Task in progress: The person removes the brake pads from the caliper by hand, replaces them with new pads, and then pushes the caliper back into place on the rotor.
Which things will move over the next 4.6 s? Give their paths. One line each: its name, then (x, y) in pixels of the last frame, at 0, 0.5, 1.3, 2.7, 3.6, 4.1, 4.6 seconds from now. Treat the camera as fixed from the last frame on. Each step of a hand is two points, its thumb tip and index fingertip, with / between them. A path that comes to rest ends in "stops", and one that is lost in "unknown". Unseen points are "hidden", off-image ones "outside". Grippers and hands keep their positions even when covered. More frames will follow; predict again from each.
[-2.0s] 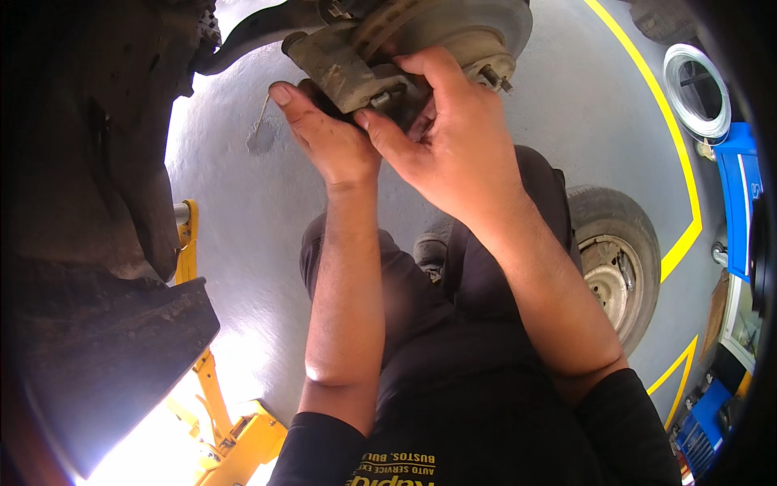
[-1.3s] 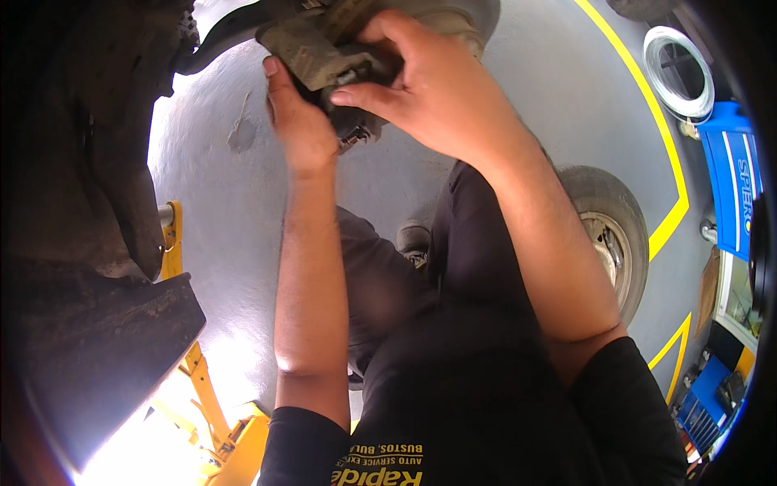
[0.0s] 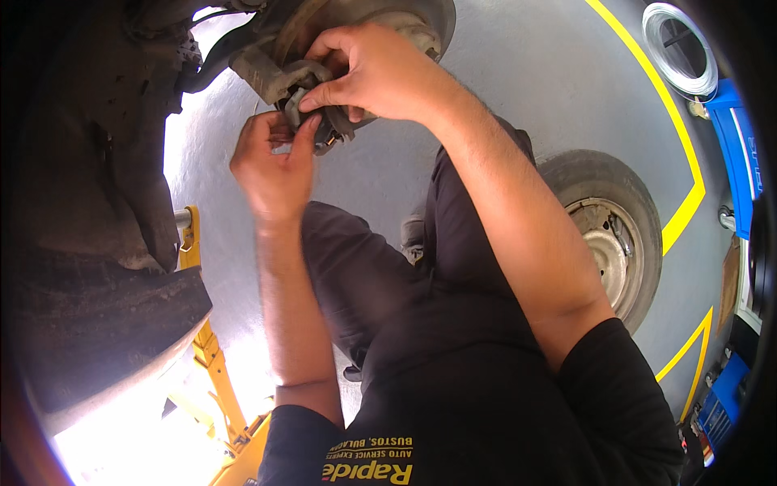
brake pad with black backing: (311, 119) (305, 122) (302, 123) (321, 111) (324, 108) (317, 107) (315, 113)
left hand: (308, 119)/(286, 117) (301, 124)/(282, 113) (306, 122)/(285, 122) (209, 118)/(259, 73) (210, 104)/(279, 82) (235, 89)/(284, 68) (235, 93)/(276, 73)
right hand: (301, 107)/(314, 74) (301, 106)/(314, 74) (298, 102)/(316, 66) (299, 108)/(320, 65) (336, 88)/(344, 82) (316, 94)/(331, 66) (321, 98)/(327, 65)

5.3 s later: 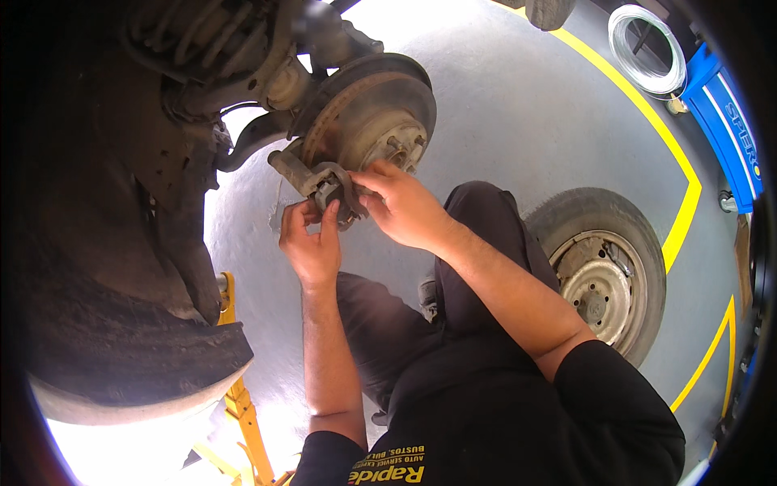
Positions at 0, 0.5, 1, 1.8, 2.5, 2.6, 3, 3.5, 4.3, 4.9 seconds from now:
brake pad with black backing: (331, 199) (330, 197) (327, 204) (332, 205) (325, 218) (326, 214) (330, 204) (329, 205) (328, 191) (336, 187)
left hand: (337, 203)/(318, 205) (330, 201)/(315, 205) (324, 206)/(315, 198) (324, 213)/(311, 202) (317, 221)/(304, 215) (321, 215)/(307, 210) (330, 207)/(312, 205) (329, 206)/(310, 202) (333, 201)/(313, 195) (284, 193)/(311, 174)
right hand: (367, 200)/(353, 179) (353, 181)/(345, 161) (333, 181)/(331, 164) (333, 177)/(334, 161) (332, 177)/(333, 160) (333, 177)/(333, 160) (332, 179)/(333, 160) (331, 177)/(333, 159) (333, 204)/(338, 153) (325, 206)/(342, 157)

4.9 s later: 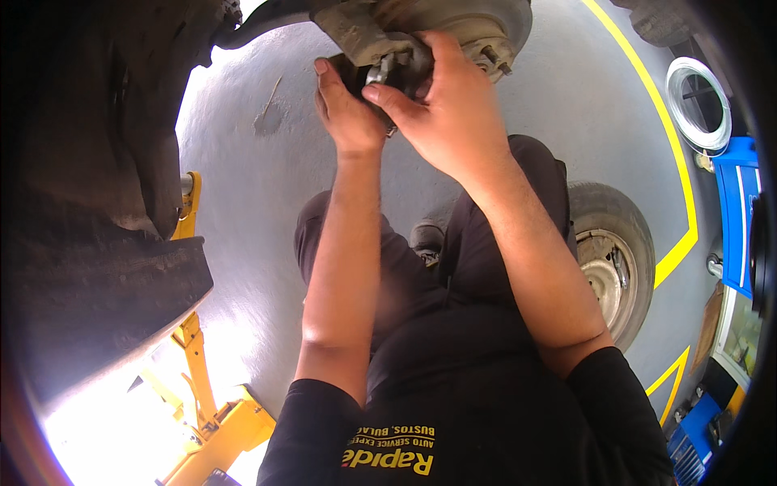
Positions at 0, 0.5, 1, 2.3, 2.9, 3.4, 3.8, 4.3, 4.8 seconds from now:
brake pad with black backing: (388, 80) (386, 86) (386, 85) (376, 83) (307, 97) (290, 98) (291, 103) hidden hidden
brake pad with black backing: (619, 265) (619, 265) (619, 265) (619, 265) (619, 265) (619, 265) (620, 259) (645, 256) (611, 194)
left hand: (310, 69)/(351, 58) (290, 67)/(352, 60) (383, 112)/(356, 73) (382, 107)/(349, 74) (322, 108)/(287, 80) (305, 103)/(279, 83) (307, 110)/(280, 87) (306, 142)/(254, 110) (516, 218)/(513, 149)
right hand: (372, 97)/(418, 45) (381, 99)/(415, 38) (391, 94)/(419, 37) (608, 172)/(635, 151) (620, 267)/(627, 260) (602, 260)/(625, 264) (607, 262)/(617, 262) (631, 246)/(633, 247) (597, 176)/(573, 178)

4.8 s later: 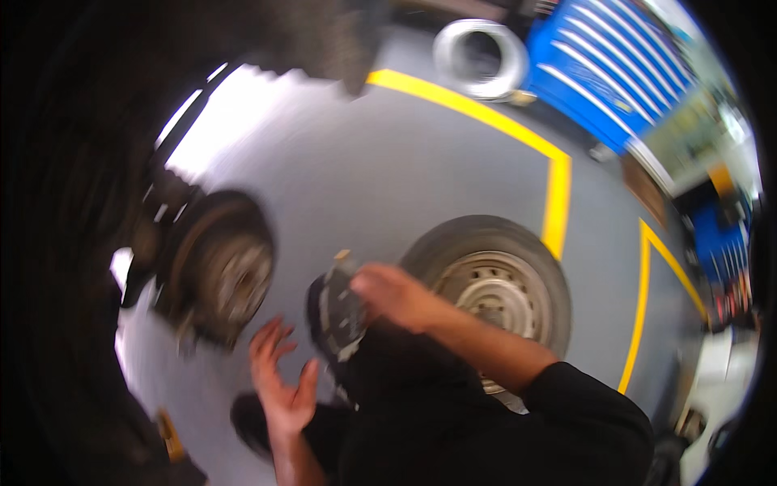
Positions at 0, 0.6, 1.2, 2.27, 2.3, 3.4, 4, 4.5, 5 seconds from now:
brake pad with black backing: (342, 306) (225, 392) (203, 426) (179, 314) (179, 315) (181, 326) (183, 320) (177, 338) (172, 356)
left hand: (309, 365)/(276, 331) (272, 387)/(225, 375) (203, 410)/(208, 386) (177, 308)/(167, 290) (178, 309)/(170, 290) (187, 314)/(178, 291) (173, 307)/(184, 291) (182, 330)/(167, 313) (177, 353)/(166, 329)
right hand: (352, 283)/(347, 294) (252, 362)/(259, 362) (252, 412)/(235, 419) (169, 329)/(157, 290) (169, 330)/(158, 290) (165, 323)/(156, 289) (161, 321)/(152, 289) (161, 327)/(151, 292) (159, 318)/(155, 289)

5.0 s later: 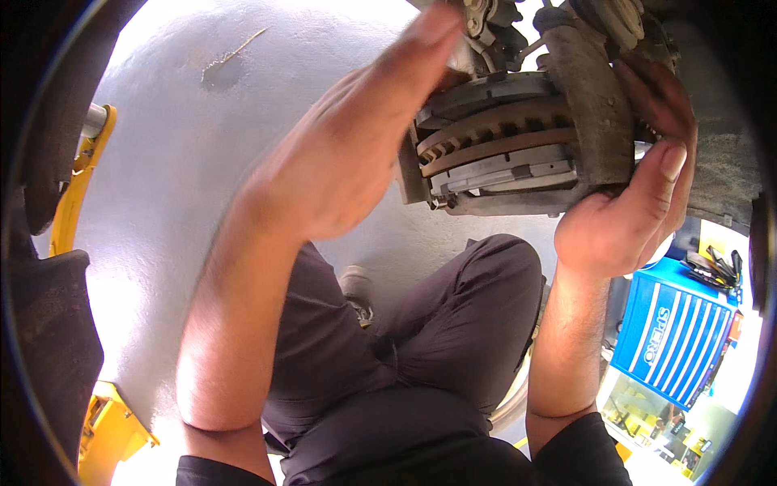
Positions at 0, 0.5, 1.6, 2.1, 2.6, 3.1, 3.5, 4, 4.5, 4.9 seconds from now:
brake pad with black backing: (488, 95) (484, 84) (407, 99) (436, 90) (469, 81) (467, 80) hidden hidden hidden hidden
left hand: (448, 91)/(478, 38) (440, 119)/(440, 53) (466, 176)/(430, 80) (473, 197)/(444, 90) (497, 173)/(470, 78) (494, 161)/(476, 67) (487, 161)/(473, 66) (477, 164)/(479, 66) (466, 164)/(469, 62) (452, 160)/(454, 55)
right hand: (690, 159)/(628, 62) (664, 121)/(620, 77) (487, 161)/(470, 103) (495, 159)/(465, 98) (659, 244)/(705, 145) (592, 250)/(626, 195) (549, 206)/(618, 169) (450, 197)/(573, 178) (456, 188)/(572, 174) (469, 193)/(573, 178)

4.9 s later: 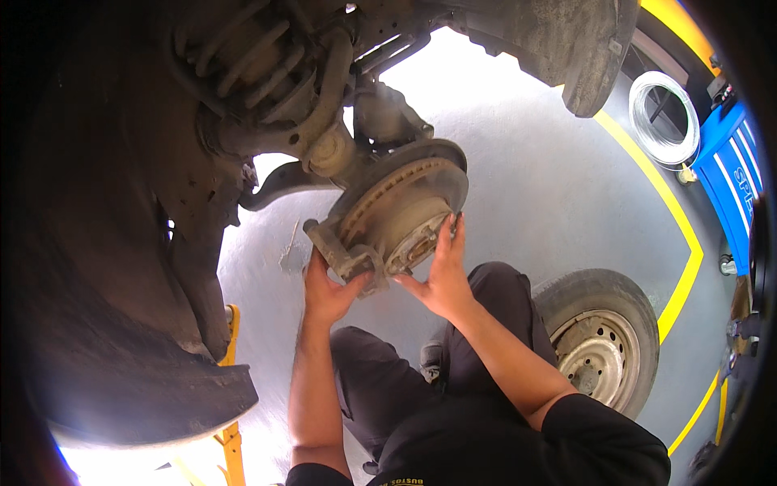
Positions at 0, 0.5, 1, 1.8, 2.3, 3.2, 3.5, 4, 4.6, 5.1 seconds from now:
grey metal brake caliper: (386, 117) (386, 117) (384, 113) (281, 147) (289, 184) (244, 278) (284, 291) (301, 273) (313, 263) (333, 256)
left hand: (368, 272)/(337, 231) (365, 279)/(327, 238) (344, 347)/(315, 321) (257, 202)/(279, 178) (257, 174)/(275, 158) (213, 229)/(241, 212) (250, 254)/(272, 244) (278, 229)/(297, 224) (293, 215)/(308, 207) (300, 205)/(315, 200)
right hand: (400, 276)/(456, 214) (403, 104)/(410, 91) (379, 125)/(380, 85) (315, 167)/(289, 121) (297, 173)/(300, 115) (274, 360)/(259, 286) (335, 367)/(310, 332) (339, 362)/(322, 319) (339, 356)/(333, 298) (365, 292)/(382, 239)

